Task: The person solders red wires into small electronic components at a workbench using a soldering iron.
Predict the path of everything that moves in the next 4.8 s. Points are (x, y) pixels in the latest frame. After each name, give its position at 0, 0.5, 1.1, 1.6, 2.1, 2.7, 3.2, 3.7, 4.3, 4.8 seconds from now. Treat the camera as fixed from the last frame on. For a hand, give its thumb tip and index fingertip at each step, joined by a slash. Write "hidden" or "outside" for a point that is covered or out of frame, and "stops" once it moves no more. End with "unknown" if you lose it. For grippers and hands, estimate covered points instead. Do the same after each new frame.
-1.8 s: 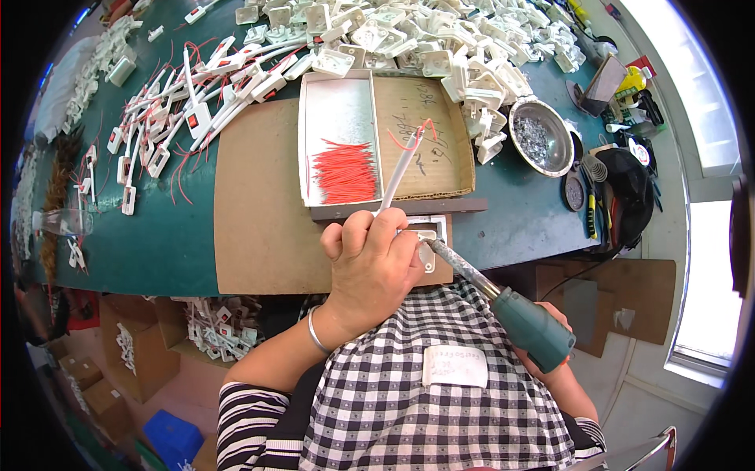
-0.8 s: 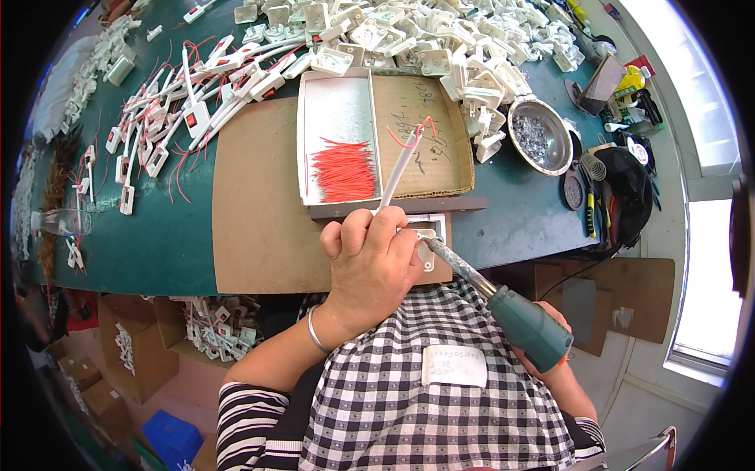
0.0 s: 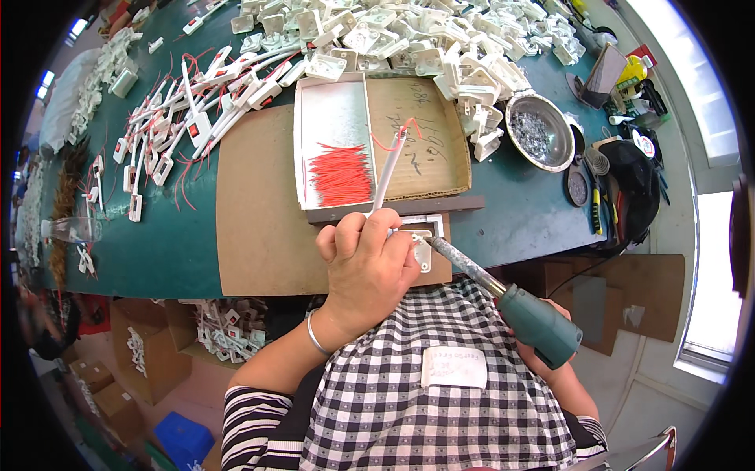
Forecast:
green soldering gun: (523, 310) (518, 310) (545, 300) (544, 298) (543, 294) (528, 301) (513, 307) (506, 305) (504, 306) (523, 310)
left hand: (403, 252)/(403, 249) (406, 251)/(405, 250) (403, 250)/(402, 247) (385, 260)/(391, 255) (373, 276)/(380, 271) (392, 261)/(398, 254) stops
right hand: (509, 341)/(518, 309) (511, 338)/(523, 308) (520, 325)/(518, 303) (521, 321)/(517, 304) (521, 325)/(516, 288) (511, 322)/(507, 305) (499, 328)/(502, 304) (495, 326)/(503, 301) stops

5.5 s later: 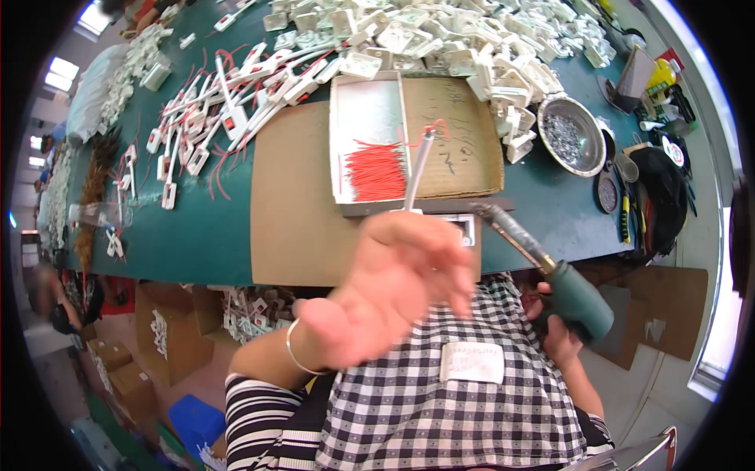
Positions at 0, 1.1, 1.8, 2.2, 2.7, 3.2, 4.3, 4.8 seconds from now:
green soldering gun: (567, 286) (578, 299) (580, 301) (588, 285) (583, 277) (587, 275) (589, 237) (602, 252)
left hand: (294, 313)/(435, 219) (322, 469)/(572, 346) outside/(532, 455) (420, 302)/(414, 244) (433, 278)/(432, 226) (428, 274)/(432, 230) (198, 286)/(177, 273) (372, 74)/(339, 50)
right hand: (544, 311)/(540, 286) (551, 333)/(546, 301) (556, 333)/(555, 298) (565, 314)/(562, 281) (560, 308)/(558, 272) (563, 305)/(561, 274) (572, 270)/(571, 239) (582, 282)/(583, 254)

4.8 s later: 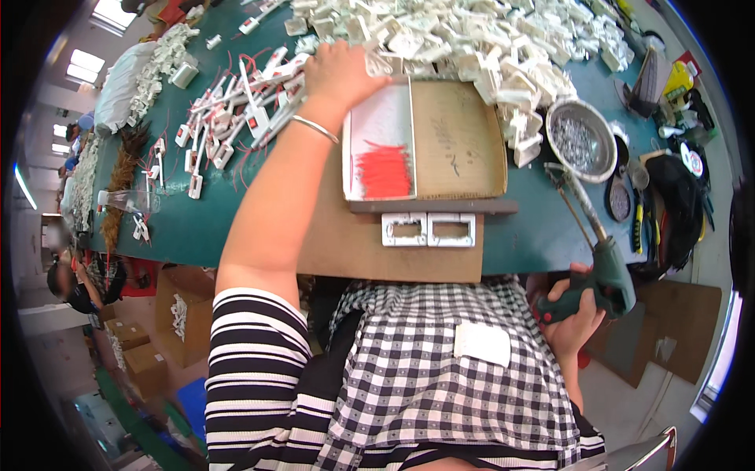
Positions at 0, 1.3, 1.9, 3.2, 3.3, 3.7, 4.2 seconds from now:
green soldering gun: (609, 261) (598, 252) (601, 252) (597, 250) (599, 253) stops
white square plastic cover: (377, 65) (445, 246) stops
white switch housing with tube and red wires: (250, 101) (250, 101) hidden (348, 164) (389, 181) (394, 190) (403, 193)
left hand: (386, 78)/(355, 56) (435, 228)/(436, 184) (278, 79)/(281, 69) (336, 149)/(346, 123) (387, 178)/(393, 151) (395, 187)/(399, 167) (386, 211)/(380, 187)

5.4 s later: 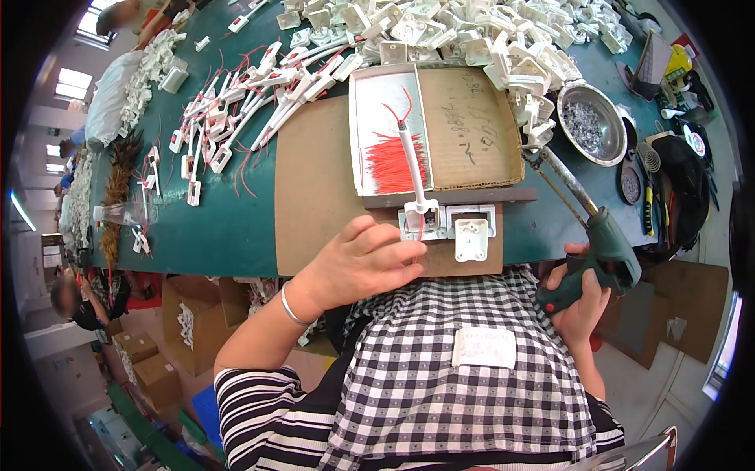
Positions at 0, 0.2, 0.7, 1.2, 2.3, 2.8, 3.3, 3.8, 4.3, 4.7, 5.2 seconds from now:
green soldering gun: (606, 234) (605, 242) (568, 284) (558, 291) (544, 292) (553, 292) (567, 283) (566, 307) (552, 311) stops
left hand: (397, 265)/(414, 265) (405, 278)/(413, 273) (408, 237)/(406, 230) (413, 240)/(414, 231) unknown
right hand: (588, 271)/(586, 240) (586, 277)/(585, 245) (550, 310)/(541, 280) (539, 309)/(535, 306) (532, 319)/(525, 302) (535, 312)/(532, 296) (547, 310)/(543, 282) (546, 324)/(545, 292) (533, 321)/(534, 298) (531, 323)/(530, 302) (528, 322)/(529, 303)

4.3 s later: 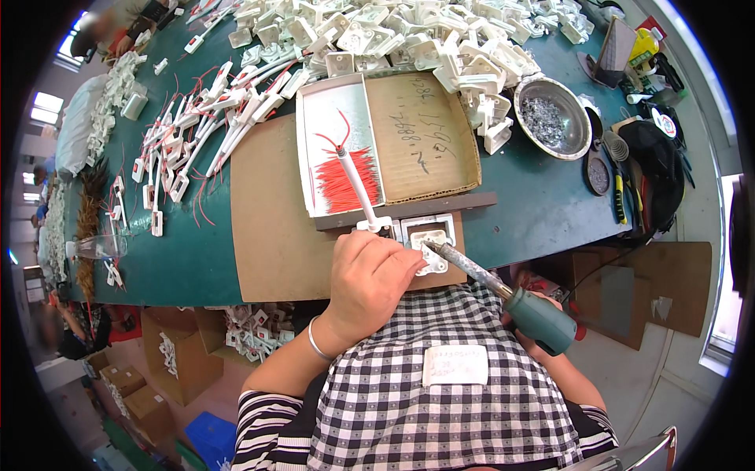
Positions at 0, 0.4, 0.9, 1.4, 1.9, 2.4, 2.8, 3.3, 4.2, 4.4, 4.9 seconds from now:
green soldering gun: (527, 311) (524, 310) (521, 309) (530, 315) (539, 302) (549, 287) (547, 285) (529, 303) (505, 301) (505, 301) (513, 300)
short red wire: hidden hidden hidden hidden hidden hidden (339, 157) (381, 246) stops
right hand: (508, 323)/(507, 300) (506, 326)/(503, 304) (503, 325)/(502, 305) (506, 330)/(507, 303) (513, 320)/(509, 297) (528, 314)/(517, 277) (529, 313)/(514, 275) (506, 320)/(506, 295) (495, 309)/(495, 301) (492, 316)/(498, 298) (498, 328)/(497, 292)

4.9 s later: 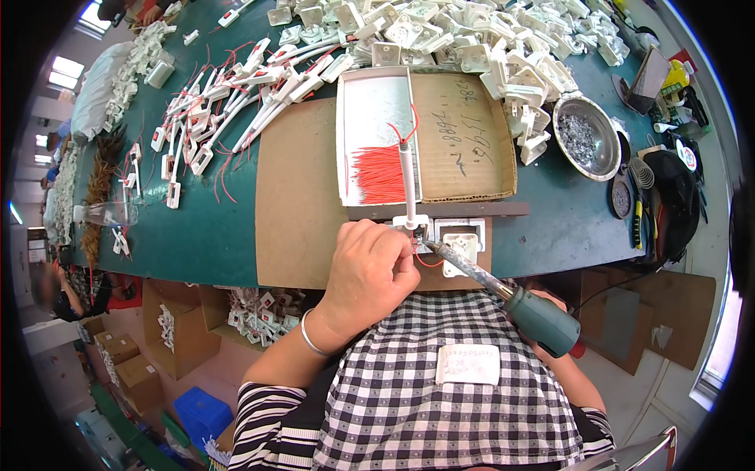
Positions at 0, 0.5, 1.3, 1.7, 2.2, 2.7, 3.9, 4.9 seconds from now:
green soldering gun: (528, 311) (532, 313) (535, 311) (549, 304) (537, 312) (522, 308) (539, 309) (545, 325)
white switch housing with tube and red wires: (410, 203) (410, 203) (410, 203) (410, 203) (410, 203) (410, 203) (410, 203) (428, 196)
short red wire: (415, 243) (416, 244) (411, 246) (423, 253) (415, 261) (417, 257) (422, 260) hidden
left hand: (400, 257)/(401, 256) (400, 256)/(401, 257) (399, 267)/(401, 260) (410, 271)/(423, 259) (403, 282)/(411, 282) (406, 282)/(415, 275) (409, 277)/(420, 274) (444, 253)/(445, 249)
right hand: (511, 336)/(514, 301) (513, 334)/(514, 299) (514, 326)/(516, 299) (523, 318)/(524, 296) (515, 325)/(514, 305) (508, 323)/(508, 304) (517, 324)/(524, 296) (525, 341)/(528, 323)

